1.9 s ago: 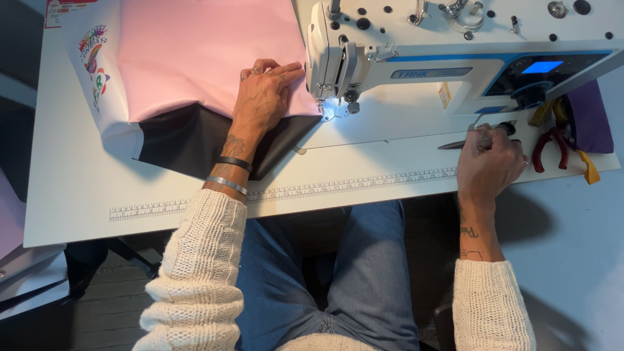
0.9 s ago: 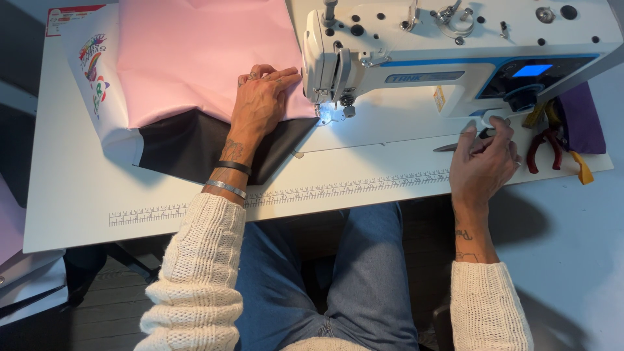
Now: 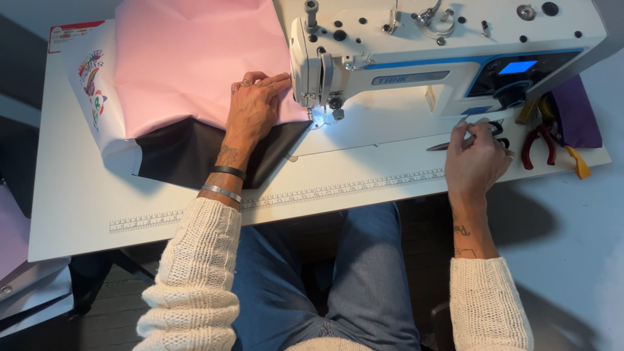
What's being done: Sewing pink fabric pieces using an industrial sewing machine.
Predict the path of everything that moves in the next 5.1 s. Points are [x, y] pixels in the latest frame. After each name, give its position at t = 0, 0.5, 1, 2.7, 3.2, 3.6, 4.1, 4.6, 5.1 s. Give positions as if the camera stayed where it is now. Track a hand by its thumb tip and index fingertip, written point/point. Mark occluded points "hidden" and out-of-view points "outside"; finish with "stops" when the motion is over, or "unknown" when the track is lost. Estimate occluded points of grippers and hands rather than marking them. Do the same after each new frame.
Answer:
pink and black fabric bag: [195, 86] [195, 84] [183, 87] [179, 134] [154, 187] [131, 183] [126, 198] [94, 180] [88, 180]
left hand: [281, 93]/[293, 83] [282, 93]/[294, 82] [283, 96]/[289, 87] [282, 119]/[296, 109] [260, 162]/[270, 145] [246, 172]/[254, 160] [274, 230]/[261, 180] [217, 212]/[220, 179] [224, 203]/[226, 170]
right hand: [464, 125]/[464, 135] [463, 126]/[469, 129] [459, 134]/[473, 125] unknown

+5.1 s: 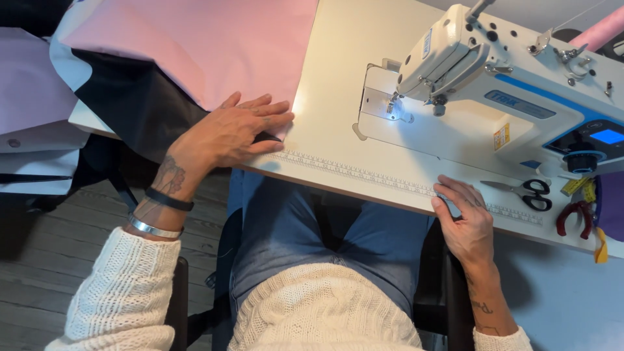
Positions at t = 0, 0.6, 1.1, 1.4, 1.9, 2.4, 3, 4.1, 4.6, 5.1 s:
pink sewing thread strand: hidden hidden [392, 108] [395, 91] [383, 101] [404, 216] [403, 231] [421, 169] [458, 213] [451, 218]
left hand: [282, 147]/[295, 117] [425, 90]/[422, 86] [391, 108]/[387, 115] [382, 90]/[377, 100] [375, 108]/[375, 114] [385, 245]/[379, 242] [379, 171]/[388, 164] [373, 96]/[389, 90] [424, 164]/[443, 151] [433, 216]/[433, 212]
right hand: [432, 197]/[434, 187] [413, 179]/[418, 166] [412, 188]/[416, 168] [412, 186]/[414, 167] [412, 190]/[414, 170] [437, 173]/[421, 169] [415, 217]/[402, 222] [426, 167]/[422, 172] [467, 214]/[456, 210] [483, 221]/[471, 221]

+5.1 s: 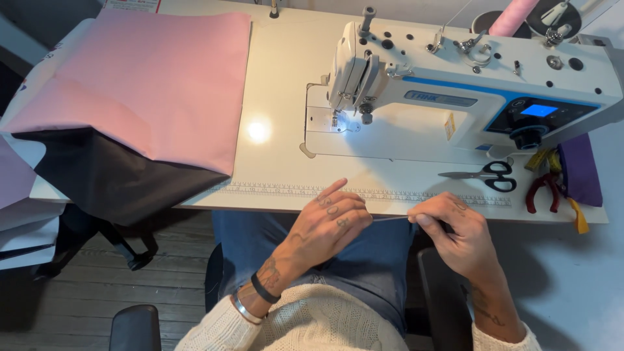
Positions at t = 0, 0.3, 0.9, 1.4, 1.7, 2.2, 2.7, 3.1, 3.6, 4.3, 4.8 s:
black-handled scissors: [482, 175] [482, 175] [482, 175] [476, 179] [479, 179] [487, 188] [401, 266] [379, 287] [366, 282] [483, 202] [467, 193]
pink sewing thread strand: [390, 218] [381, 243] [347, 218] [302, 206] [309, 222] [332, 251] [338, 249] [346, 264] [348, 267] [325, 223] [317, 166]
left hand: [371, 220]/[371, 216] [382, 254]/[381, 249] [338, 220]/[340, 217] [299, 209]/[297, 207] [306, 230]/[304, 228] [329, 254]/[326, 257] [333, 251]/[332, 253] [337, 269]/[334, 271] [343, 277]/[341, 279] [322, 230]/[320, 225] [315, 168]/[313, 169]
right hand: [420, 215]/[410, 218] [393, 183]/[385, 163] [517, 180]/[507, 167] [503, 192]/[500, 175] [508, 194]/[502, 176] [503, 210]/[514, 197] [397, 302]/[392, 282] [375, 336]/[378, 299] [364, 335]/[377, 295] [480, 227]/[498, 219] [394, 198]/[395, 176]

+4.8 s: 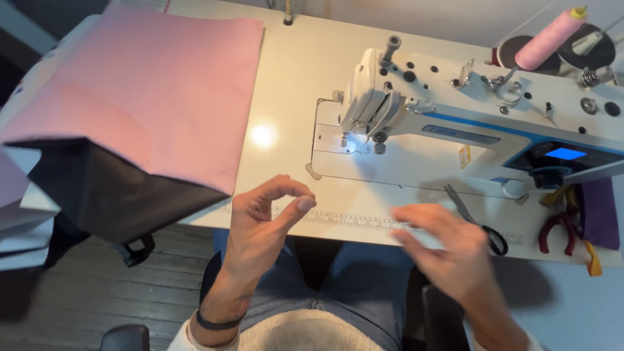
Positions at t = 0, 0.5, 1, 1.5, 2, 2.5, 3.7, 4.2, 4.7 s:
pink sewing thread strand: [315, 200] [318, 203] [318, 195] [314, 206] [340, 232] [330, 142] [334, 127] [336, 128] [338, 129]
left hand: [312, 203]/[310, 202] [316, 204]/[316, 206] [315, 201]/[318, 206] [314, 203]/[312, 210] [336, 233]/[335, 233] [326, 144]/[328, 148] [334, 132]/[333, 134] stops
right hand: [397, 233]/[400, 211] [324, 209]/[320, 192] [323, 202]/[321, 198] [318, 253]/[312, 210] [327, 267]/[329, 222] [349, 212]/[348, 206] [343, 218]/[341, 197] [345, 219]/[342, 199] [348, 221]/[346, 202]

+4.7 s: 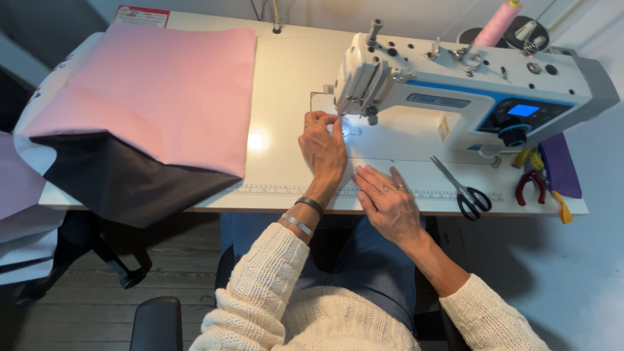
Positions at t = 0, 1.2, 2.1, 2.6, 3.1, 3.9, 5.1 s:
pink sewing thread strand: [340, 118] [347, 121] [355, 123] [357, 121] [348, 120] [348, 163] [358, 180]
left hand: [340, 122]/[338, 123] [344, 121]/[341, 123] [343, 120]/[343, 122] [346, 121]/[344, 124] [348, 121]/[346, 123] [340, 155]/[337, 159] [358, 181]/[360, 185]
right hand: [357, 192]/[354, 176] [350, 138]/[354, 129] [365, 126]/[367, 126] [375, 123]/[371, 126] [351, 132]/[358, 128] [362, 166]/[362, 161] [360, 177]/[358, 180]

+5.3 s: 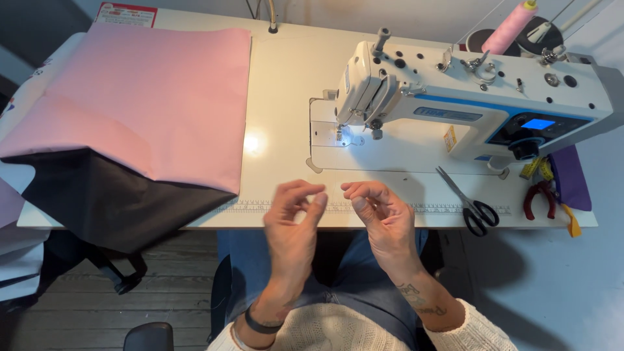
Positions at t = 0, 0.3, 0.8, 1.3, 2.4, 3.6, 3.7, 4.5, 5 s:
pink sewing thread strand: [344, 194] [339, 195] [342, 204] [374, 158] [337, 130] [341, 129] [341, 129] [343, 129] [329, 146]
left hand: [332, 196]/[325, 184] [338, 211]/[338, 196] [337, 199]/[338, 206] [325, 160]/[334, 153] [309, 100]/[310, 98] [313, 105]/[315, 102] stops
right hand: [352, 197]/[350, 201] [347, 209]/[346, 204] [342, 207]/[341, 206] [417, 163]/[419, 161] [344, 130]/[341, 132] [346, 129]/[345, 130] [346, 129]/[346, 130] [349, 130]/[348, 131] [331, 149]/[332, 148]

